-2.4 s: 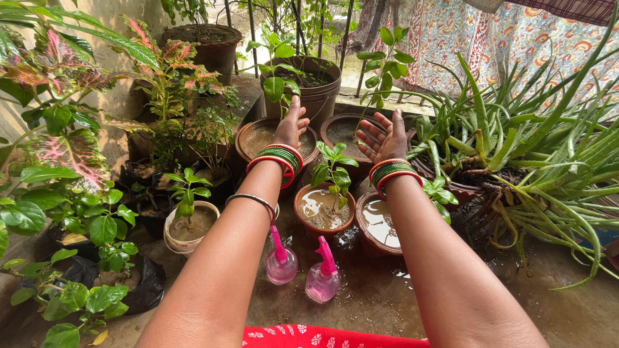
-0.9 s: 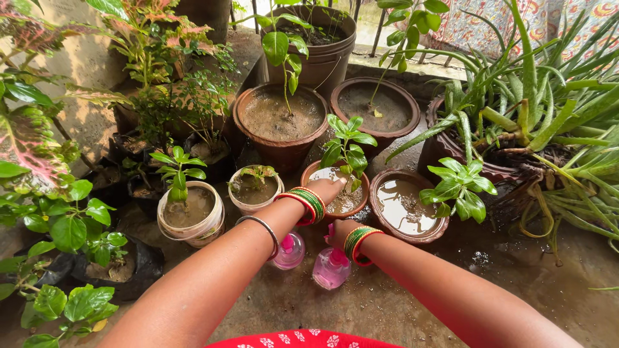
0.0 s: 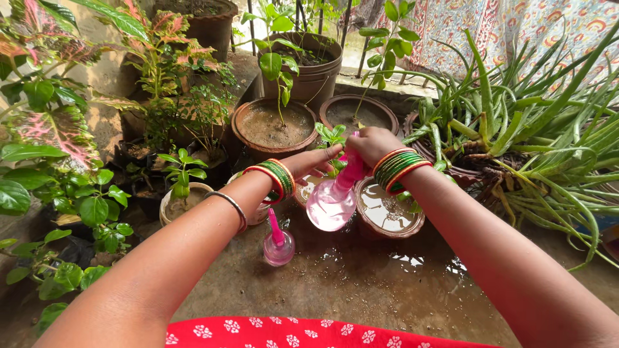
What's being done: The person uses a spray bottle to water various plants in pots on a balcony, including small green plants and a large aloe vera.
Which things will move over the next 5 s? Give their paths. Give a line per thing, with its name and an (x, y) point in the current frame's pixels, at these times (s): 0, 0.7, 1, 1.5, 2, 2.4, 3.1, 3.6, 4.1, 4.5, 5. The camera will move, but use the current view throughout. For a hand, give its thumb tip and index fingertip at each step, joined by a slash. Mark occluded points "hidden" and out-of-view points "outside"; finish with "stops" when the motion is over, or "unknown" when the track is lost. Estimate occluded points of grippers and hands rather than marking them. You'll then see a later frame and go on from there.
pink spray bottle: (336, 193) (333, 154) (335, 155) (338, 151) (327, 149) (318, 147) (310, 149) stops
left hand: (337, 148)/(336, 157) (337, 187)/(323, 139) (348, 175)/(320, 143) (353, 174)/(316, 145) (347, 173)/(305, 145) (339, 169)/(296, 147) (334, 172)/(288, 148) (330, 168)/(287, 145) (333, 171)/(291, 143) stops
right hand: (350, 141)/(356, 155) (366, 88)/(355, 109) (360, 97)/(345, 106) (321, 123)/(335, 118) (316, 124)/(326, 127) (305, 125)/(312, 120) (299, 126)/(303, 119) (297, 120)/(302, 113) (303, 121)/(306, 117) (304, 122)/(307, 121) (301, 124)/(305, 123)

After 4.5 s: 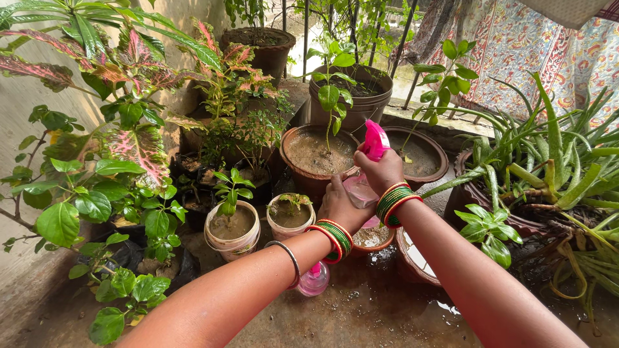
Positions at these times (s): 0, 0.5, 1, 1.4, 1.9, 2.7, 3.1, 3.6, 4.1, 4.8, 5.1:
right hand: (356, 154)/(358, 154) (353, 156)/(356, 154) (351, 156)/(354, 153) (351, 156)/(355, 151) (352, 157)/(356, 153) (353, 159)/(356, 157) (351, 157)/(355, 152) (351, 157)/(356, 151) (354, 154)/(357, 148) (348, 150)/(351, 141) (350, 152)/(353, 150)

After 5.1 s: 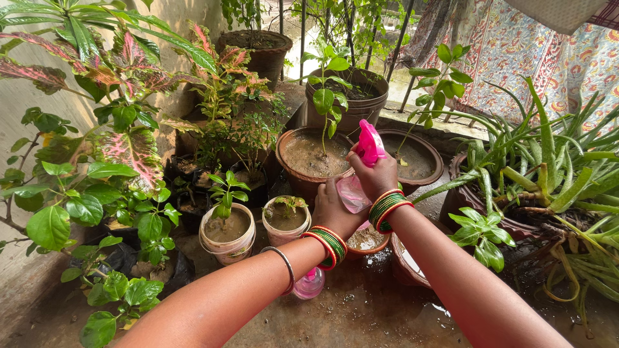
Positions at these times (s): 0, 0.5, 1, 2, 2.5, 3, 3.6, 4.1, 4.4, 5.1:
pink spray bottle: (357, 181) (358, 181) (358, 183) (357, 184) (357, 185) (357, 185) (357, 186) (358, 185) (362, 187) (418, 237)
left hand: (376, 211)/(338, 177) (376, 211)/(338, 176) (376, 212)/(337, 176) (376, 213)/(337, 180) (376, 213)/(337, 182) (375, 213)/(337, 180) (375, 214)/(336, 181) (376, 215)/(337, 181) (380, 217)/(341, 183) (445, 260)/(396, 218)
right hand: (350, 154)/(352, 152) (351, 154)/(353, 150) (350, 155)/(353, 152) (348, 157)/(351, 151) (348, 157)/(351, 151) (348, 158)/(351, 153) (348, 159)/(351, 154) (349, 158)/(352, 153) (354, 161)/(357, 158) (401, 209)/(403, 212)

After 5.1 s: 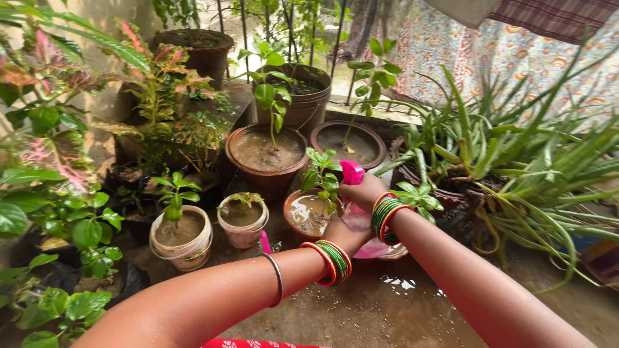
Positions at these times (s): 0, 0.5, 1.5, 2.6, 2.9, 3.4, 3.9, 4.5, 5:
pink spray bottle: (359, 215) (369, 225) (392, 168) (385, 179) (385, 189) (417, 226) (429, 235) (427, 210) (446, 153)
left hand: (380, 230)/(339, 200) (394, 239)/(347, 206) (405, 193)/(368, 160) (400, 202)/(367, 173) (400, 212)/(368, 184) (435, 235)/(408, 222) (448, 243)/(414, 234) (441, 225)/(404, 198) (454, 166)/(425, 139)
right hand: (343, 191)/(346, 194) (351, 200)/(351, 192) (399, 135)/(403, 128) (387, 147)/(389, 139) (385, 155)/(387, 155) (397, 192)/(404, 200) (410, 198)/(422, 209) (422, 167)/(430, 178) (463, 115)/(465, 124)

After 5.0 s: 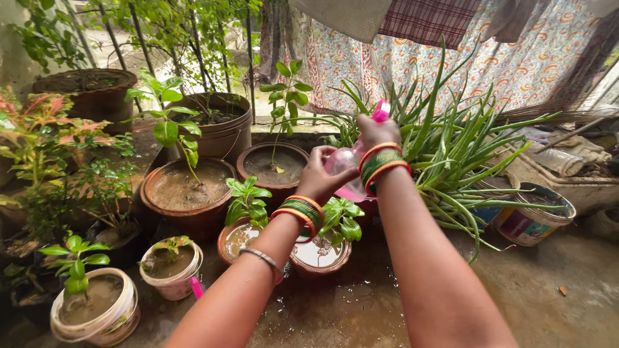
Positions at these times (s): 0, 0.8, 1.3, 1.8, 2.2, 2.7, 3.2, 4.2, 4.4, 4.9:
pink spray bottle: (353, 159) (333, 158) (340, 160) (352, 166) (348, 177) (354, 191) (355, 181) (342, 172) (343, 174) (365, 183)
left hand: (358, 172)/(332, 150) (336, 165)/(315, 146) (342, 171)/(322, 151) (356, 174)/(336, 157) (353, 185)/(332, 169) (361, 201)/(337, 182) (363, 201)/(335, 171) (350, 191)/(326, 165) (352, 191)/(329, 167) (374, 201)/(351, 177)
right hand: (362, 122)/(367, 129) (338, 119)/(344, 125) (352, 124)/(357, 129) (366, 127)/(372, 133) (364, 139)/(366, 150) (373, 155)/(375, 167) (374, 141)/(371, 154) (347, 140)/(356, 135) (348, 142)/(358, 137) (372, 150)/(381, 145)

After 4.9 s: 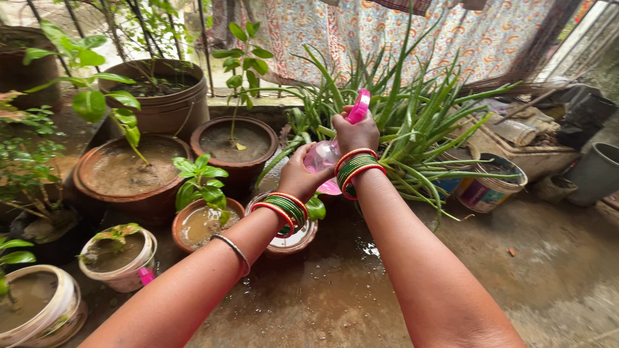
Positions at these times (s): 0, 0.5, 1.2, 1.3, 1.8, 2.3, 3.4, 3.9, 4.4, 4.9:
pink spray bottle: (331, 152) (347, 158) (348, 161) (348, 161) (346, 162) (341, 159) (323, 150) (324, 152) (328, 153) (335, 154)
left hand: (340, 169)/(316, 146) (350, 179)/(327, 147) (355, 181)/(334, 150) (354, 181)/(334, 151) (353, 182)/(333, 152) (348, 178)/(327, 150) (329, 169)/(308, 141) (330, 170)/(309, 142) (335, 171)/(312, 142) (342, 174)/(318, 144)
right hand: (337, 116)/(347, 111) (356, 124)/(362, 121) (360, 126)/(364, 126) (360, 127)/(365, 128) (358, 127)/(364, 129) (347, 123)/(351, 122) (330, 115)/(333, 112) (331, 116)/(334, 113) (337, 117)/(341, 114) (341, 119)/(346, 115)

